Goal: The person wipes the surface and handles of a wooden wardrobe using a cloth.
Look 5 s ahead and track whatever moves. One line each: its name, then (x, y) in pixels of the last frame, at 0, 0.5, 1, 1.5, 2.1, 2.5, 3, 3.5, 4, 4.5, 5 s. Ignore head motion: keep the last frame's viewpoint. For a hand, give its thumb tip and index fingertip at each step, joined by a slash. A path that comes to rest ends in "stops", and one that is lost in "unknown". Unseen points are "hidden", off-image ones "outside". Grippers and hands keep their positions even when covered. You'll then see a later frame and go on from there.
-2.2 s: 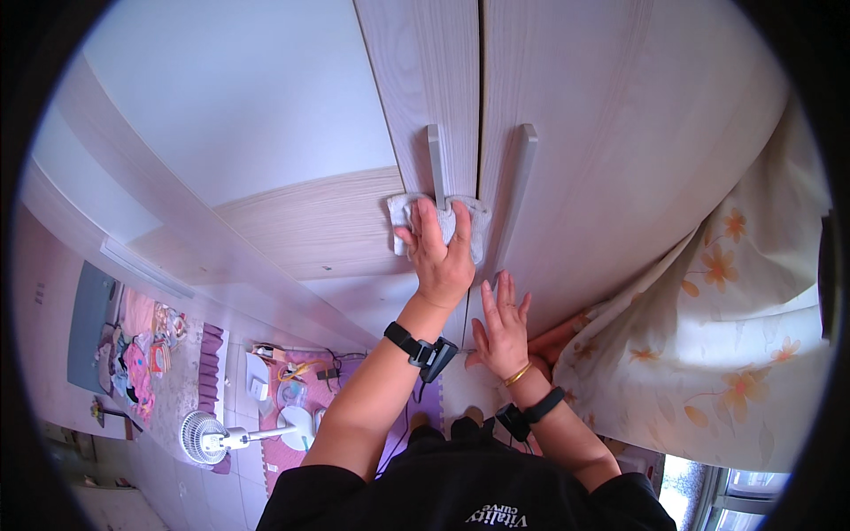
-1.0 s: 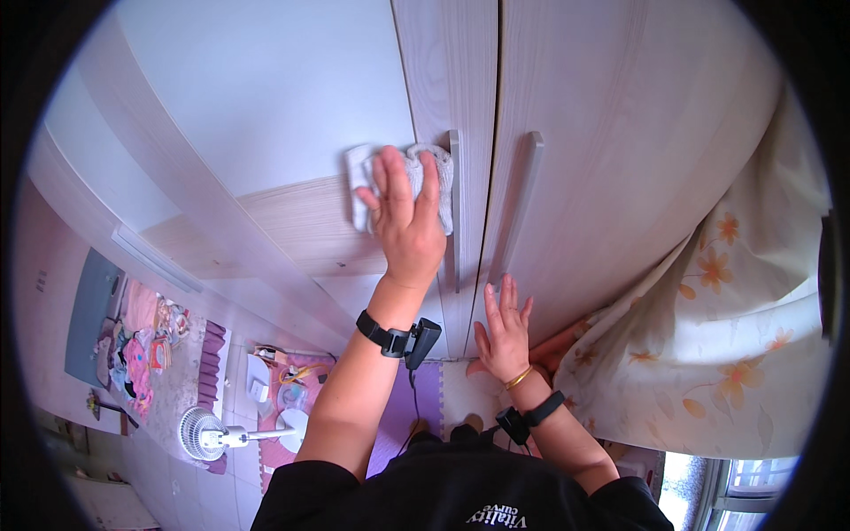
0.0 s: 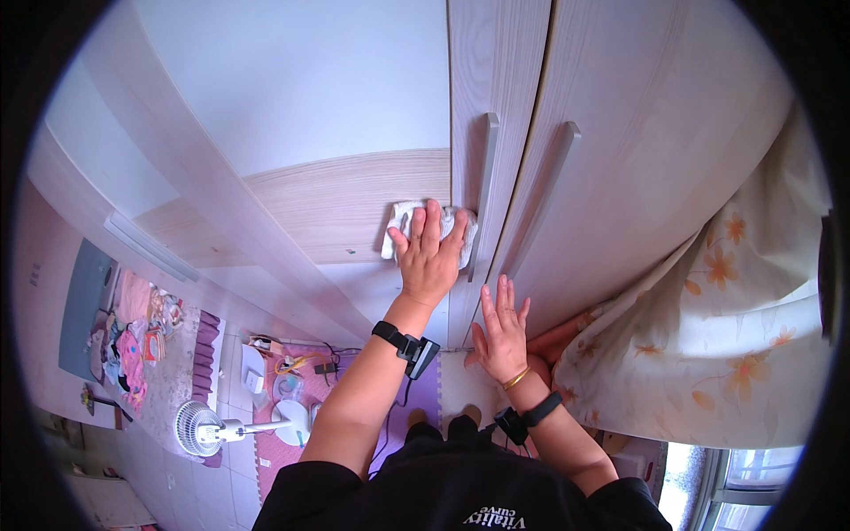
white cleaning cloth: (429, 232) (429, 246) (417, 239) (393, 231) (367, 244) (345, 208) (317, 198) (299, 192) (274, 196) (301, 238) (313, 252)
left hand: (456, 239)/(461, 212) (457, 249)/(456, 226) (457, 242)/(445, 211) (431, 229)/(420, 198) (401, 238)/(385, 210) (380, 204)/(355, 171) (353, 198)/(326, 166) (331, 194)/(310, 163) (305, 197)/(276, 168) (330, 237)/(307, 212) (341, 251)/(320, 228)

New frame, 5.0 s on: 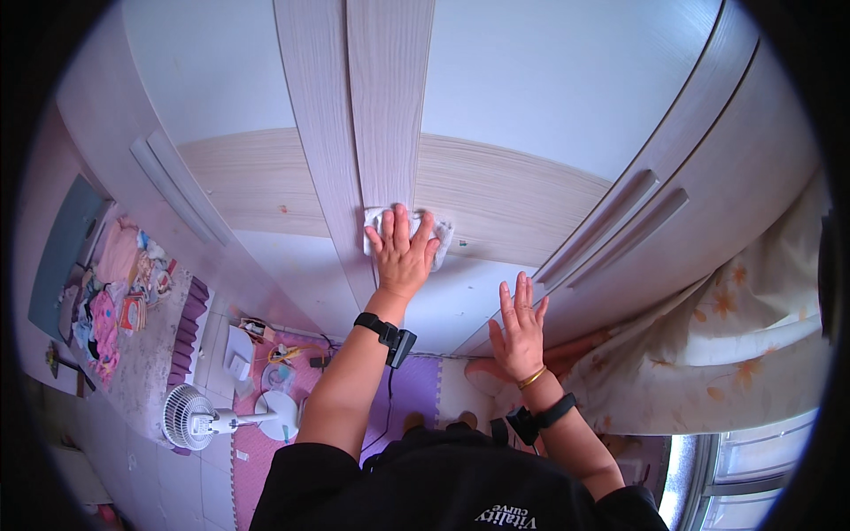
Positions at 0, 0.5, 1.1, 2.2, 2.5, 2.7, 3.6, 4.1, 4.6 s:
white cleaning cloth: (408, 236) (413, 238) (424, 235) (443, 242) (465, 229) (462, 249) (518, 230) (528, 225) (542, 224)
left hand: (434, 241)/(427, 213) (439, 241)/(437, 215) (449, 242)/(450, 217) (476, 251)/(466, 222) (498, 235)/(487, 204) (493, 254)/(487, 225) (548, 236)/(545, 205) (555, 233)/(553, 200) (569, 234)/(567, 199)

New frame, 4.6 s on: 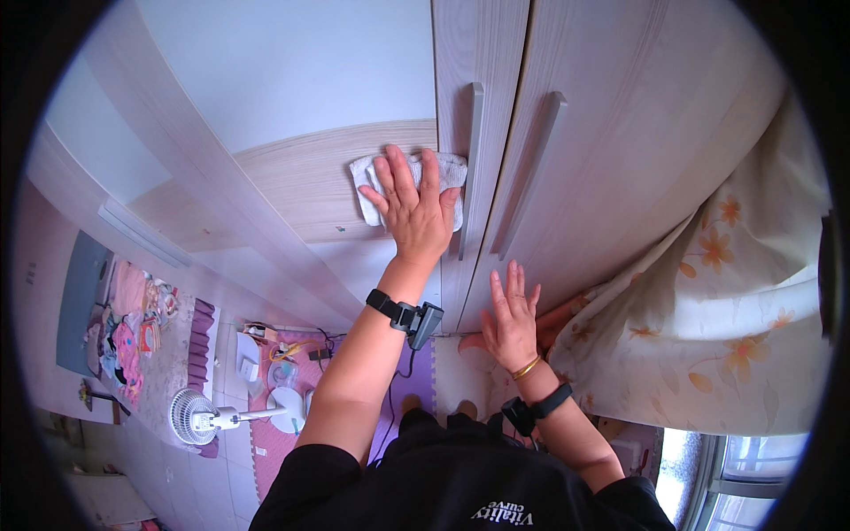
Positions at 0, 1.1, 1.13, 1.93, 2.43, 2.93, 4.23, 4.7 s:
white cleaning cloth: (408, 190) (410, 206) (410, 208) (416, 243) (418, 249) (395, 241) (347, 244) (328, 248)
left hand: (454, 193)/(428, 154) (448, 211)/(426, 176) (447, 208)/(425, 173) (447, 252)/(432, 226) (445, 257)/(430, 233) (431, 241)/(406, 218) (378, 258)/(368, 233) (359, 254)/(349, 229)

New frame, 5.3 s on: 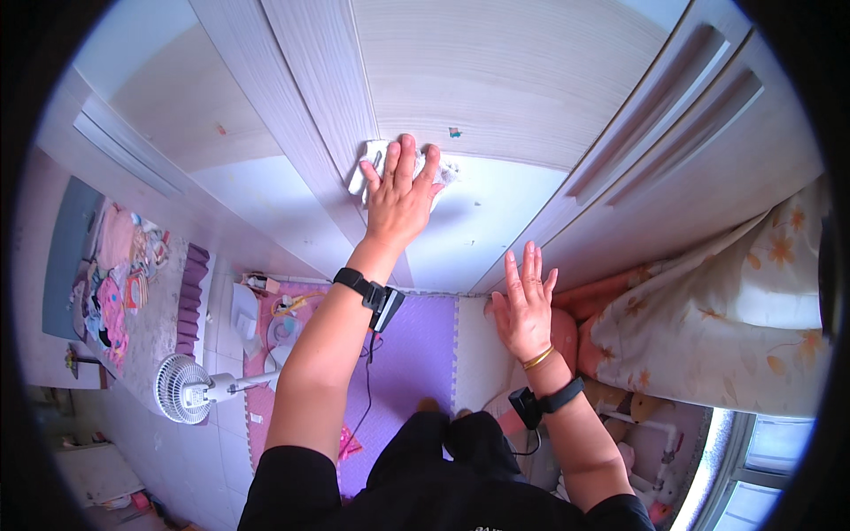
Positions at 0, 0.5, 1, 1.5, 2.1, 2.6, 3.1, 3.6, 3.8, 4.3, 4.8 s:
white cleaning cloth: (404, 173) (423, 173) (457, 186) (481, 153) (483, 185) (534, 171) (493, 159) (458, 166) (448, 181) (427, 174) (414, 168)
left hand: (437, 184)/(434, 149) (460, 180)/(446, 147) (492, 183)/(488, 156) (524, 155)/(526, 124) (504, 176)/(490, 166) (556, 174)/(548, 161) (526, 180)/(519, 161) (475, 180)/(483, 162) (453, 203)/(460, 183) (434, 180)/(432, 156) (419, 178)/(408, 148)
right hand: (502, 298)/(509, 254) (508, 297)/(519, 263) (496, 305)/(508, 285) (503, 305)/(516, 291) (497, 272)/(492, 259) (504, 272)/(489, 270) (494, 258)/(478, 253) (458, 224)/(466, 189) (455, 234)/(466, 195) (432, 211)/(440, 171) (418, 209)/(425, 168)

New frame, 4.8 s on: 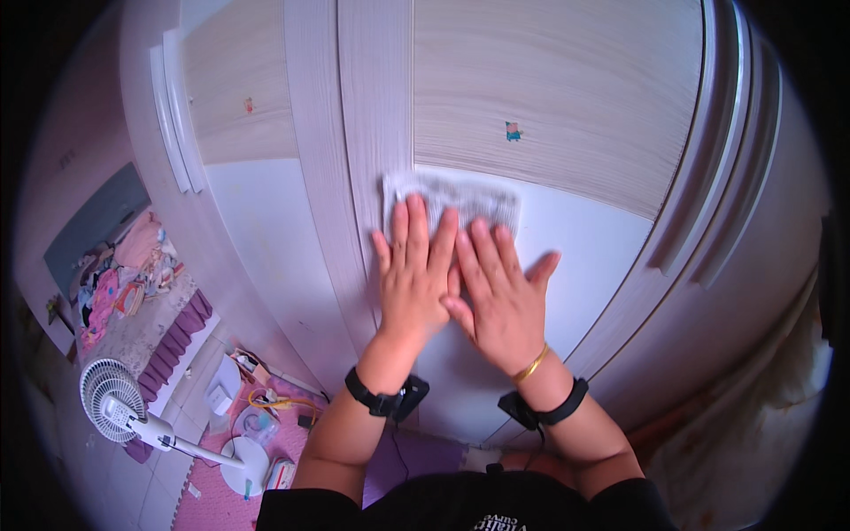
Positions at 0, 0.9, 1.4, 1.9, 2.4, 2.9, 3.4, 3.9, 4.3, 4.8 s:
white cleaning cloth: (452, 223) (422, 190) (415, 215) (441, 262) (476, 271) (508, 275) (520, 267) (531, 224) (562, 225) (570, 232)
left hand: (454, 247)/(448, 192) (427, 230)/(414, 180) (424, 258)/(408, 211) (448, 294)/(438, 252) (477, 302)/(472, 257) (501, 302)/(512, 262) (523, 292)/(529, 246) (530, 256)/(530, 206) (551, 267)/(557, 219) (566, 276)/(570, 226)
right hand: (447, 281)/(466, 220) (440, 228)/(428, 177) (427, 256)/(425, 211) (452, 291)/(452, 250) (484, 301)/(491, 258) (510, 302)/(525, 257) (527, 291)/(544, 246) (538, 257)/(551, 204) (559, 270)/(576, 218) (575, 277)/(593, 230)

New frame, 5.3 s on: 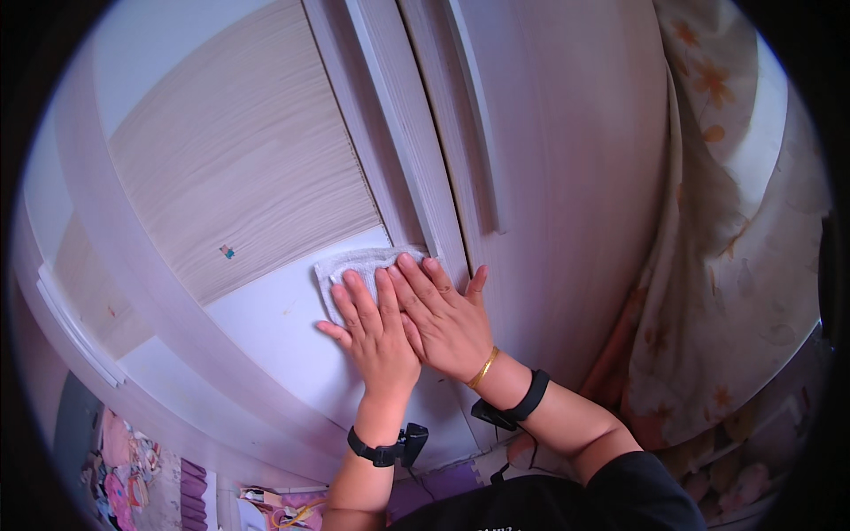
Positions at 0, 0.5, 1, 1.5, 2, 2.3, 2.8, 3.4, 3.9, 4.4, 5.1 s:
white cleaning cloth: (377, 287) (415, 290) (441, 286) (472, 281) (499, 268) (507, 287) (523, 274) (544, 250) (558, 250) (574, 249) (600, 230)
left hand: (402, 316)/(380, 277) (434, 323)/(417, 283) (455, 320)/(444, 280) (479, 310)/(472, 272) (504, 301)/(501, 262) (508, 310)/(509, 273) (525, 300)/(529, 264) (540, 285)/(550, 246) (557, 281)/(567, 244) (568, 278)/(581, 242) (597, 256)/(612, 221)
right hand: (407, 318)/(395, 275) (438, 325)/(431, 282) (459, 318)/(451, 276) (483, 307)/(479, 265) (508, 292)/(509, 251) (515, 302)/(516, 263) (533, 288)/(537, 251) unknown

